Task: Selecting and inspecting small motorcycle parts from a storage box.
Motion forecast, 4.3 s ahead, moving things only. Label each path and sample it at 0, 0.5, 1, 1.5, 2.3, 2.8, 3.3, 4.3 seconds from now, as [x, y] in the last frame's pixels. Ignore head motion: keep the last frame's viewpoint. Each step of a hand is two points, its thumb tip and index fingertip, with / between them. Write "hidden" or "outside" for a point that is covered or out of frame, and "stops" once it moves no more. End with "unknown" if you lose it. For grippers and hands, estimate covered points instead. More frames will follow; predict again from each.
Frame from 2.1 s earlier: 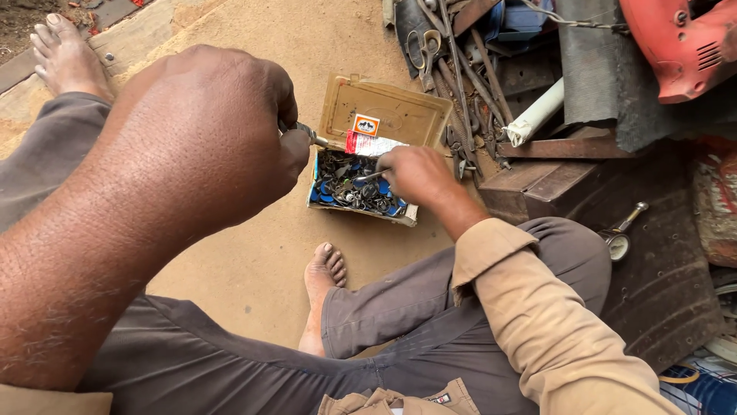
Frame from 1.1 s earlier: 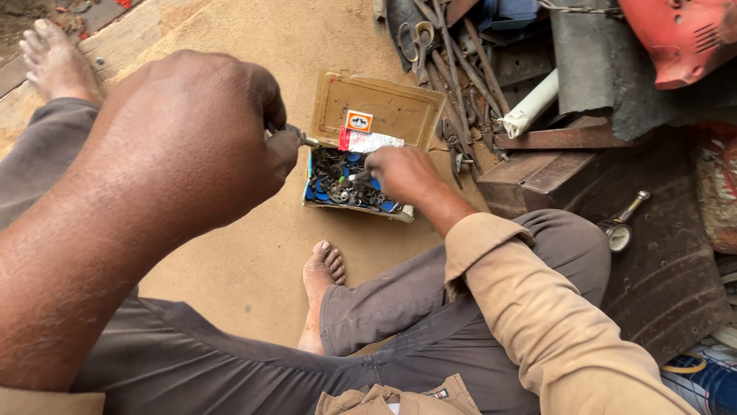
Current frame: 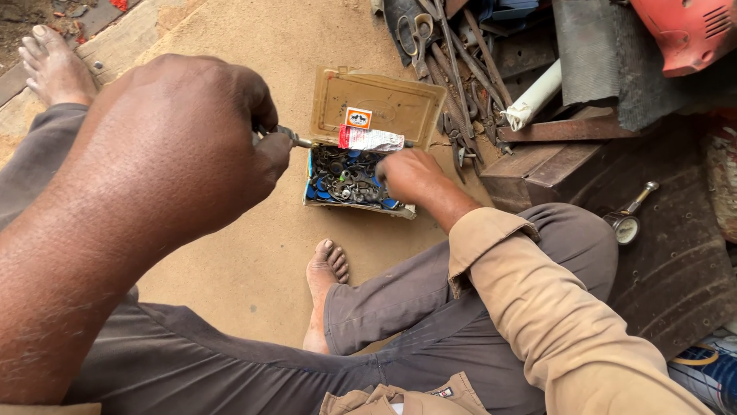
thin metal rod tool: [380, 193] [384, 195] [379, 193] [361, 160] [348, 183] stops
right hand: [398, 188]/[383, 184] [401, 189]/[389, 187] [400, 187]/[381, 185] [379, 160]/[372, 154] [393, 185]/[362, 181] [374, 187]/[368, 185] [372, 192]/[368, 192] [382, 192]/[368, 193]

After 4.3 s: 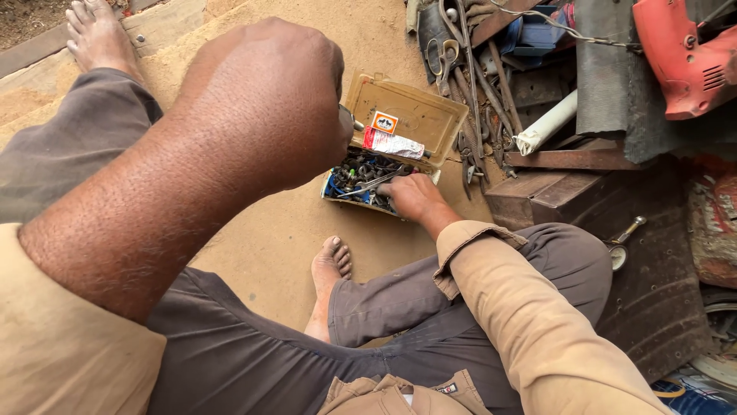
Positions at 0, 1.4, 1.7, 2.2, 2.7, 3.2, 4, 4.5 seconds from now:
right hand: [399, 200]/[385, 198] [466, 134]/[451, 121] [468, 135]/[455, 120] [476, 139]/[472, 118] [474, 140]/[475, 119] [466, 135]/[461, 118] [450, 133]/[453, 115] [448, 130]/[449, 116]

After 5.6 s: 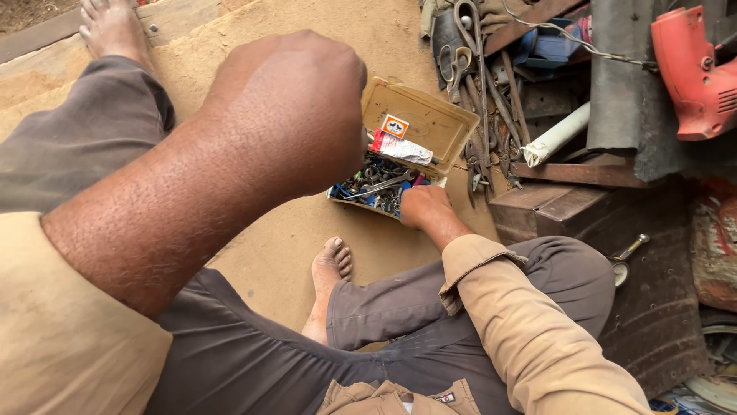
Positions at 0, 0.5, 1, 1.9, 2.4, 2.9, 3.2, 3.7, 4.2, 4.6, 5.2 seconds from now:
metal valve stem: [367, 135] hidden hidden [363, 134] [357, 133] [350, 131] [350, 129] [350, 132] [357, 135] stops
small metal cap nuts: hidden hidden hidden [439, 146] [444, 137] [448, 139] [448, 140] [444, 143] [446, 161] hidden hidden
right hand: [414, 209]/[412, 207] [413, 196]/[404, 193] [410, 197]/[407, 199] [446, 152]/[428, 130] [453, 141]/[430, 120] [451, 147]/[437, 111] [452, 151]/[438, 112] [452, 146]/[438, 124] [439, 135]/[436, 152] [409, 186]/[410, 184] [392, 200]/[400, 189]

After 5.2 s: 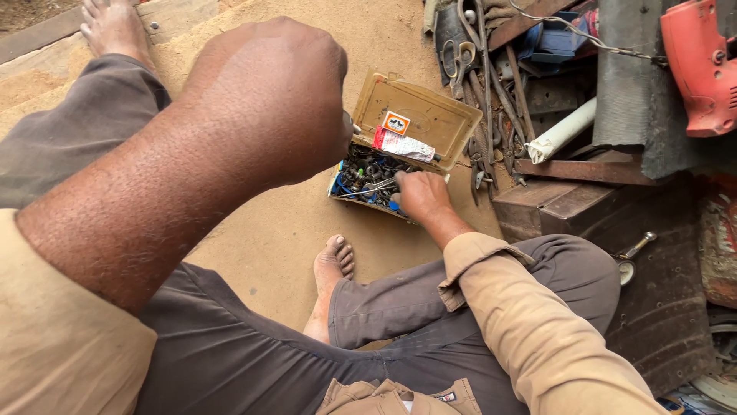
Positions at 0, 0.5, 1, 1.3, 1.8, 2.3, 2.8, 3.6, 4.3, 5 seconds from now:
metal valve stem: [352, 127] [355, 129] [355, 132] [354, 133] [353, 133] [356, 132] [353, 135] [351, 141] [336, 142] [343, 142]
thin metal rod tool: [371, 189] [398, 173] hidden hidden hidden hidden hidden hidden hidden [397, 179]
small pink and white tube: [420, 181] [420, 181] [420, 181] [420, 181] [409, 182] [414, 194] [414, 194] [414, 194] hidden hidden
left hand: [317, 120]/[311, 103] [314, 126]/[308, 105] [322, 131]/[305, 122] [327, 129]/[311, 112] [327, 124]/[312, 109] [326, 128]/[315, 113] [329, 132]/[313, 122] [337, 143]/[311, 135] [330, 141]/[300, 142] [338, 143]/[307, 145]
right hand: [394, 196]/[402, 185] [417, 182]/[426, 179] [438, 183]/[447, 176] [425, 185]/[435, 187] [420, 191]/[429, 192] [435, 163]/[444, 168] [421, 211]/[429, 206] [416, 189]/[422, 190] [408, 190]/[411, 194] [409, 188]/[411, 187]

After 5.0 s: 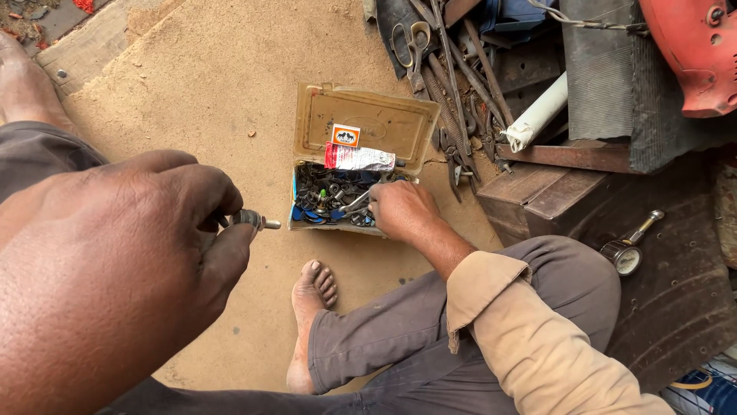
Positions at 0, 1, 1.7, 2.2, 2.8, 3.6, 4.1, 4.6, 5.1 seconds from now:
thin metal rod tool: [358, 199] [340, 210] [355, 208] [328, 217] hidden hidden hidden hidden [345, 196]
left hand: [242, 226]/[209, 232] [237, 221]/[200, 234] [234, 217]/[199, 227] [237, 223]/[202, 225] [232, 219]/[197, 227] [230, 220]/[197, 227] [237, 217]/[199, 222] [240, 219]/[190, 225] [237, 217]/[196, 221]
right hand: [373, 205]/[376, 202] [358, 207]/[363, 205] [364, 201]/[366, 201] [344, 211]/[348, 208] [350, 209]/[357, 209] [349, 196]/[356, 196] [349, 205]/[356, 205] [353, 209]/[357, 207] [359, 193]/[363, 194]

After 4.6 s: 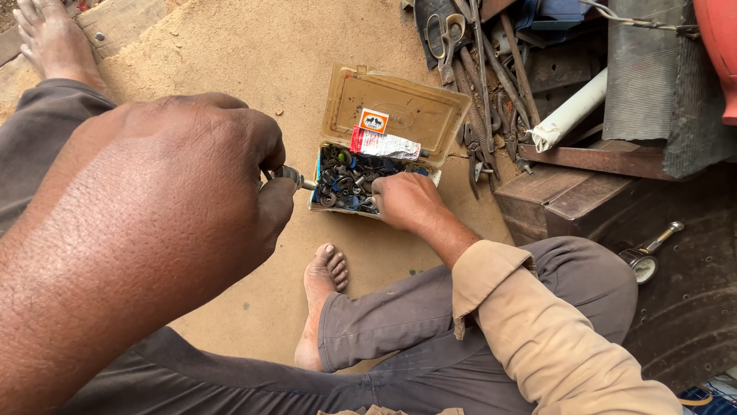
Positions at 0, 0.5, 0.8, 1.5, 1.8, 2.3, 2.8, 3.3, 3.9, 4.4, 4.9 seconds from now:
metal valve stem: [294, 178] [293, 179] [295, 179] [291, 177] [293, 179] [293, 179] [292, 179] [292, 181] [283, 161] [275, 143] [282, 136]
thin metal rod tool: hidden [368, 184] [381, 169] [379, 199] [377, 183] [380, 196] [372, 187] [379, 196] hidden hidden hidden
left hand: [284, 183]/[235, 185] [282, 181]/[241, 182] [277, 184]/[238, 185] [275, 183]/[232, 184] [277, 184]/[235, 185] [279, 184]/[235, 182] [277, 185]/[235, 184] [276, 186]/[233, 183] [381, 213]/[382, 204] [261, 146]/[236, 143] [273, 142]/[242, 139]
right hand: [374, 198]/[378, 197] [383, 182]/[386, 184] [399, 171]/[405, 174] [395, 197]/[394, 193] [396, 185]/[399, 181] [393, 193]/[392, 191] [389, 188]/[391, 185] [397, 193]/[395, 190] [478, 244]/[478, 239] [381, 186]/[379, 183] [385, 178]/[387, 178]

